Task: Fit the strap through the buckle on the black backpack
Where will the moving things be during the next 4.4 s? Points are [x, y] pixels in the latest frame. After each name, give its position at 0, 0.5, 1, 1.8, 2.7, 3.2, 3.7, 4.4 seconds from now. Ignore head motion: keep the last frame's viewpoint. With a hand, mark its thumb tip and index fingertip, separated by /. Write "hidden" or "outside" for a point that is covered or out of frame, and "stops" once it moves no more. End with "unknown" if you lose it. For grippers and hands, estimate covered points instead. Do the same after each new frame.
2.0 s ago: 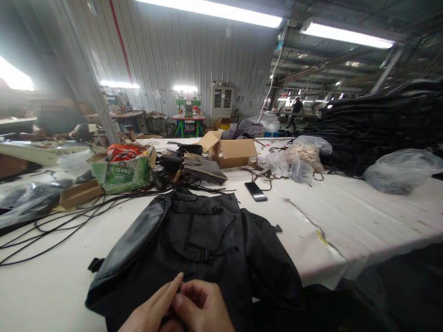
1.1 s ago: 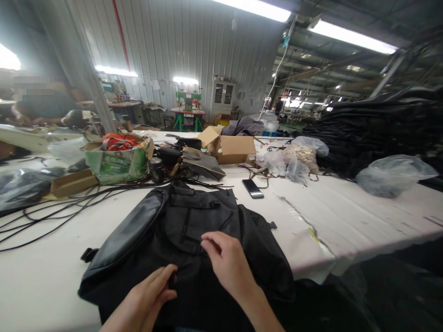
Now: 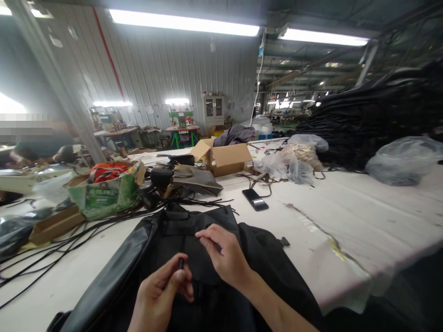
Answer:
thin black cord strap: [196, 236] [200, 251] [201, 252] [199, 257] [196, 258] hidden hidden [207, 276]
small black plastic buckle: [181, 264] [191, 261] [192, 260] [194, 263] [193, 262] [194, 264] [195, 267] [195, 277]
left hand: [183, 270]/[187, 259] [192, 267]/[195, 254] stops
right hand: [203, 240]/[195, 239] [202, 254]/[198, 253] [202, 257]/[201, 257] [200, 259]/[200, 261] [201, 263]/[197, 265] unknown

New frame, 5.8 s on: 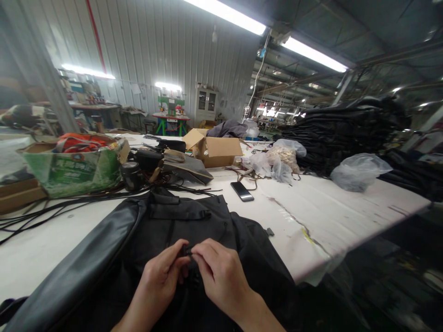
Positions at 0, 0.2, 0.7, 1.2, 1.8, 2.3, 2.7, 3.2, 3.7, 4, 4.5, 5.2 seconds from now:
small black plastic buckle: [186, 251] [187, 251] [187, 252] [186, 253] [190, 255] [190, 255] [189, 254] [190, 256] [193, 256] stops
left hand: [185, 257]/[190, 245] [184, 259]/[189, 245] [184, 259]/[190, 245] [184, 260]/[190, 246] [182, 264]/[193, 247] [178, 267]/[192, 246] [178, 265]/[192, 244] [179, 266]/[192, 246] [190, 262]/[196, 246] [194, 274]/[191, 237] [188, 266]/[197, 246] [186, 266]/[197, 249]
right hand: [199, 255]/[192, 258] [199, 255]/[193, 258] [197, 255]/[194, 262] [196, 256]/[190, 262] [202, 258]/[191, 261] [198, 259]/[191, 264] [199, 260]/[189, 263] [201, 257]/[191, 263] [200, 257]/[195, 266] [202, 257]/[194, 260] [201, 259]/[194, 262] [201, 262]/[193, 267]

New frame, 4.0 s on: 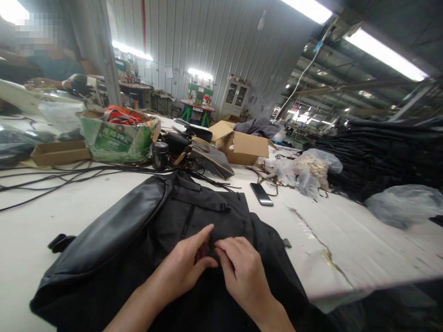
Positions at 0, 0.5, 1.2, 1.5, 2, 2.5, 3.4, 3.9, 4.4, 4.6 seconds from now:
left hand: [210, 261]/[213, 226] [205, 253]/[217, 237] [204, 252]/[216, 239] [204, 252]/[216, 241] [204, 252]/[215, 242] [203, 252]/[216, 241] [210, 256]/[210, 223] [209, 241]/[201, 257] [206, 243]/[195, 259] [202, 240]/[193, 256]
right hand: [222, 249]/[215, 250] [221, 250]/[214, 251] [221, 253]/[213, 256] [222, 252]/[212, 252] [220, 251]/[212, 256] [218, 249]/[212, 258] [221, 248]/[214, 251] [221, 249]/[213, 252] [210, 251]/[205, 241] [208, 250]/[205, 240]

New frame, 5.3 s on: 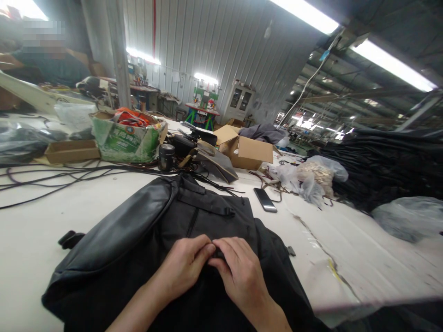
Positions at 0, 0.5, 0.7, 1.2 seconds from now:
thin black cord strap: [213, 245] [204, 238] [207, 232] [206, 233]
small black plastic buckle: [218, 253] [226, 248] [232, 240] [242, 246]
left hand: [214, 245]/[204, 262] [183, 220]/[177, 238] [183, 220]/[180, 233] [173, 210]/[162, 228]
right hand: [212, 258]/[213, 244] [224, 256]/[224, 240] [230, 248]/[229, 234] [240, 251]/[238, 238]

